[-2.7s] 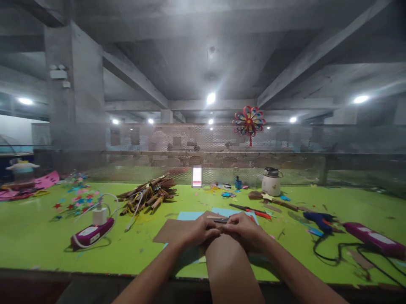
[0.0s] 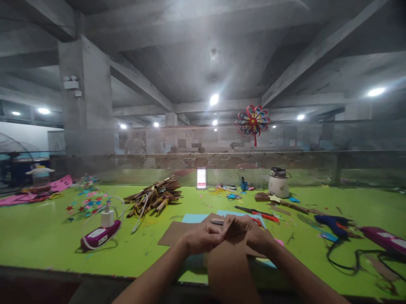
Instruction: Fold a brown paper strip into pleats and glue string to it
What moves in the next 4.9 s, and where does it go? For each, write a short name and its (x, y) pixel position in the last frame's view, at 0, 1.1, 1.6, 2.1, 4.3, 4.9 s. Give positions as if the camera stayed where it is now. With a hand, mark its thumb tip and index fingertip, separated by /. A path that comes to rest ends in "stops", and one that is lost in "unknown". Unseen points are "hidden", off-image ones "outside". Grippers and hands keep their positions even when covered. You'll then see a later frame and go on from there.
brown paper strip: (230, 267) (230, 280) (225, 273) (222, 277) (227, 279) (224, 288)
left hand: (224, 241)/(224, 248) (224, 236)/(217, 244) (220, 232)/(218, 237) (221, 231)/(218, 236) unknown
right hand: (228, 241)/(224, 239) (232, 237)/(228, 239) (228, 234)/(225, 235) (226, 234)/(227, 235) (238, 247)/(233, 247) (235, 238)/(225, 235)

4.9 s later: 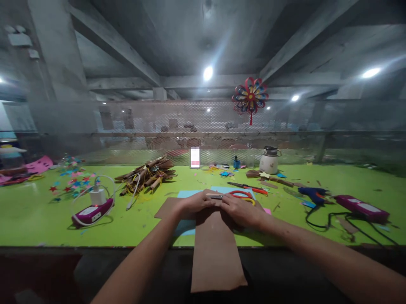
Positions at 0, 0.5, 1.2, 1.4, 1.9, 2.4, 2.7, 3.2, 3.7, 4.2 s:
brown paper strip: (216, 249) (222, 251) (228, 249) (230, 247) (229, 244) (232, 235) (233, 229) (221, 229) (216, 253) (223, 248)
right hand: (227, 210)/(218, 207) (223, 203)/(222, 205) (220, 206)/(225, 209) (222, 203)/(229, 208) (224, 199)/(229, 203) (227, 192)/(234, 197) (234, 180)/(227, 183) (226, 205)/(222, 204) (222, 209)/(222, 213) (219, 210)/(218, 212)

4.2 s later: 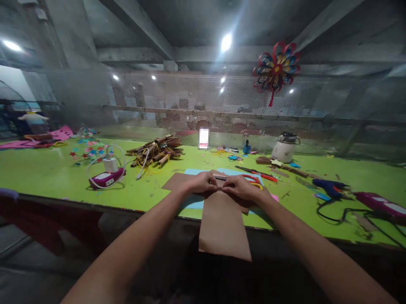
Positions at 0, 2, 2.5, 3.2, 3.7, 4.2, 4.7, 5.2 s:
brown paper strip: (223, 223) (233, 218) (230, 223) (228, 221) (229, 218) (229, 218) (232, 206) (226, 206)
left hand: (218, 190)/(217, 191) (209, 188)/(218, 189) (226, 183)/(225, 189) (226, 184)/(223, 188) (226, 183)/(222, 187) (222, 183)/(222, 188) (220, 173)/(220, 179) (225, 185)/(227, 189)
right hand: (223, 189)/(222, 191) (236, 192)/(231, 195) (235, 186)/(227, 187) (228, 184)/(232, 189) (230, 180)/(236, 186) (231, 180)/(235, 186) (235, 170)/(230, 169) (231, 178)/(227, 177)

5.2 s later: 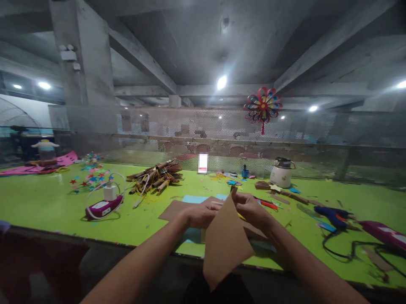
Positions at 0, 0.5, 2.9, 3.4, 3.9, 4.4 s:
brown paper strip: (226, 240) (222, 252) (226, 252) (226, 259) (232, 257) (231, 259)
left hand: (224, 215)/(227, 220) (225, 213)/(225, 216) (219, 219)/(213, 225) (227, 219)/(222, 226) (231, 215)/(220, 222) (225, 223)/(215, 226)
right hand: (230, 208)/(227, 206) (226, 217)/(227, 221) unknown

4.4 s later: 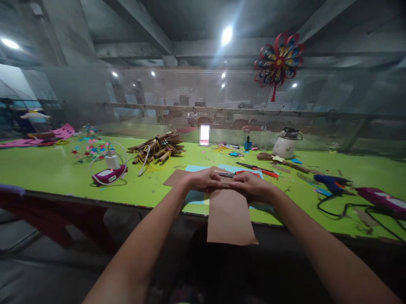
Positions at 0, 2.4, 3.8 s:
brown paper strip: (230, 216) (230, 198) (219, 217)
right hand: (231, 185)/(238, 191) (227, 181)/(229, 186) (225, 187)/(230, 193)

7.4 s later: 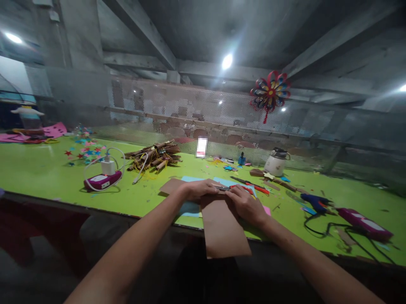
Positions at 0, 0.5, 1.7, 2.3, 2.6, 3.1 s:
brown paper strip: (224, 228) (221, 226) (225, 224) (228, 227) (225, 222) (218, 220)
left hand: (224, 192)/(223, 198) (222, 193)/(215, 199) (224, 196)/(223, 201) (221, 198)/(213, 203) (217, 193)/(213, 197) (216, 190)/(211, 193)
right hand: (232, 197)/(225, 197) (226, 193)/(224, 195) (226, 195)/(231, 198) stops

